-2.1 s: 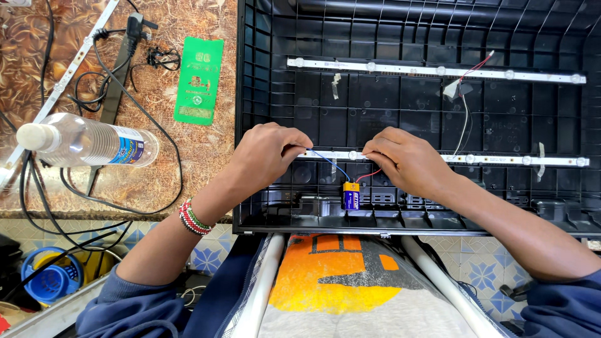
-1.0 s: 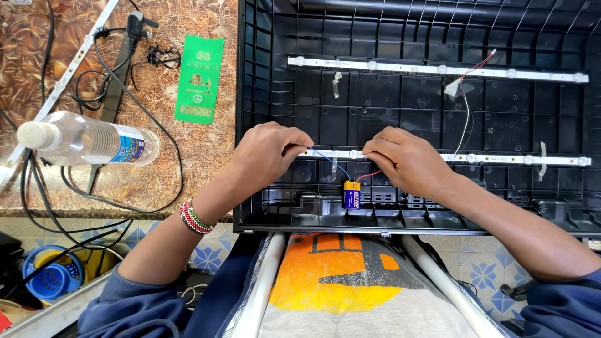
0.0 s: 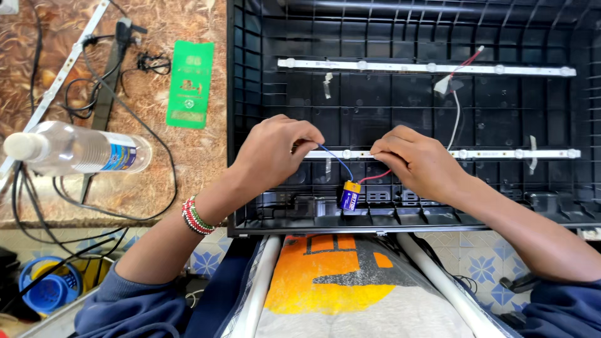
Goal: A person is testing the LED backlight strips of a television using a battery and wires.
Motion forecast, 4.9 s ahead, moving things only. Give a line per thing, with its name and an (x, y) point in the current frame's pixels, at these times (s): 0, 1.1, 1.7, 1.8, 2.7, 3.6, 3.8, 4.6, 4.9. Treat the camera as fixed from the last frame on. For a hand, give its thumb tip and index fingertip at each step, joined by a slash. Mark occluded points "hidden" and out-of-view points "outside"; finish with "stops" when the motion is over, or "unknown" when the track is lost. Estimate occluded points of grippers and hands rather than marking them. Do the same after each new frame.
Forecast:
9V battery with red and blue wires: (349, 196) (400, 188) (400, 189) (399, 188) (400, 187) (451, 173) stops
left hand: (311, 143)/(319, 140) (358, 147)/(362, 145) (359, 147)/(363, 145) (359, 147)/(362, 146) (358, 147)/(363, 146) (419, 149)/(421, 144) stops
right hand: (378, 153)/(370, 149) (428, 152)/(424, 147) (429, 151)/(425, 148) (427, 151)/(423, 148) (427, 150)/(421, 147) (491, 153)/(485, 151) (492, 153)/(485, 151) (485, 152)/(477, 150) (487, 153)/(478, 150)

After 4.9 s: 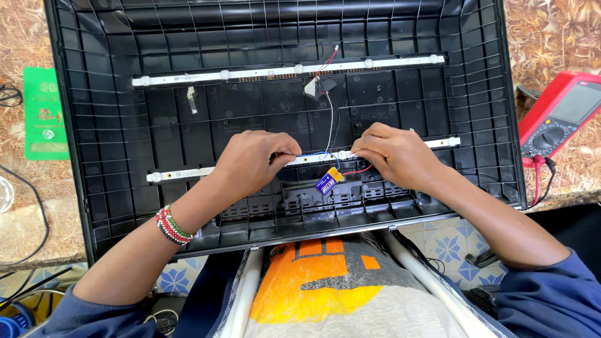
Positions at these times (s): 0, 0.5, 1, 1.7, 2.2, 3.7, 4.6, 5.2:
9V battery with red and blue wires: (329, 180) (329, 180) (328, 181) (328, 181) (368, 172) (387, 173) stops
left hand: (290, 157)/(294, 152) (291, 156)/(295, 152) (291, 157)/(296, 152) (291, 157)/(296, 152) (342, 147)/(347, 141) (352, 147)/(357, 142) stops
right hand: (358, 152)/(352, 150) (357, 153)/(351, 149) (357, 152)/(351, 148) (358, 153)/(351, 149) (403, 150)/(400, 148) (416, 140)/(412, 139) (416, 144)/(410, 141) (415, 145)/(412, 141)

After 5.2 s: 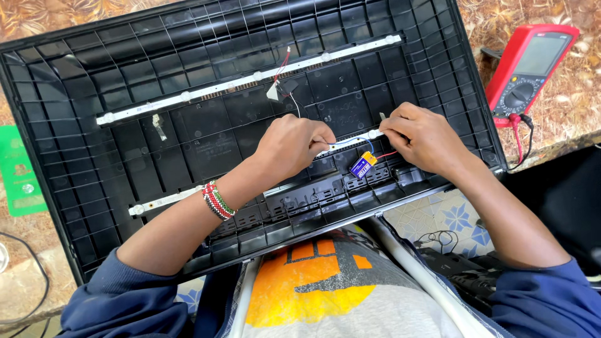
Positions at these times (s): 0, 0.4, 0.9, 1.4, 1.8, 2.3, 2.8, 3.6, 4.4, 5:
9V battery with red and blue wires: (363, 164) (364, 164) (364, 163) (362, 165) (400, 152) (415, 147) stops
left hand: (326, 145)/(329, 140) (326, 142)/(330, 139) (322, 139)/(328, 143) (325, 144)/(329, 140) (373, 126)/(378, 120) (381, 126)/(384, 122) (381, 124)/(385, 121) (383, 125)/(386, 121) (384, 126)/(386, 121) (434, 102)/(440, 98)
right hand: (387, 130)/(383, 127) (385, 130)/(382, 126) (390, 128)/(383, 128) (386, 129)/(384, 127) (430, 120)/(426, 117) (441, 114)/(436, 112) stops

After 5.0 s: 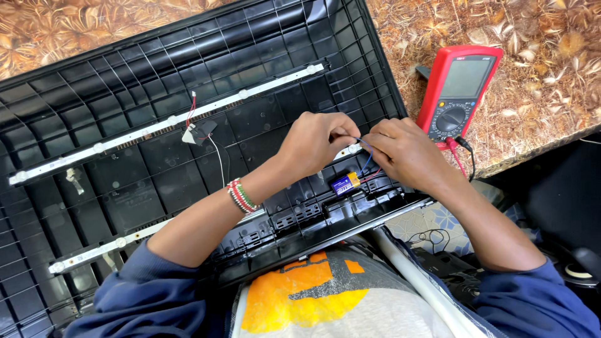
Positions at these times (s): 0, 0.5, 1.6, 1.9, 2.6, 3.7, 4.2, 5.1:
9V battery with red and blue wires: (346, 183) (345, 184) (349, 183) (358, 176) (369, 170) stops
left hand: (353, 138)/(358, 133) (357, 138)/(363, 127) (356, 151)/(357, 148) (354, 151)/(353, 155) (365, 158)/(365, 163) (355, 156)/(359, 160) stops
right hand: (366, 149)/(365, 143) (368, 147)/(365, 143) (367, 140)/(365, 137) (368, 136)/(364, 138) (364, 138)/(360, 137) (361, 135)/(361, 137) (362, 134)/(363, 138) (363, 136)/(377, 139)

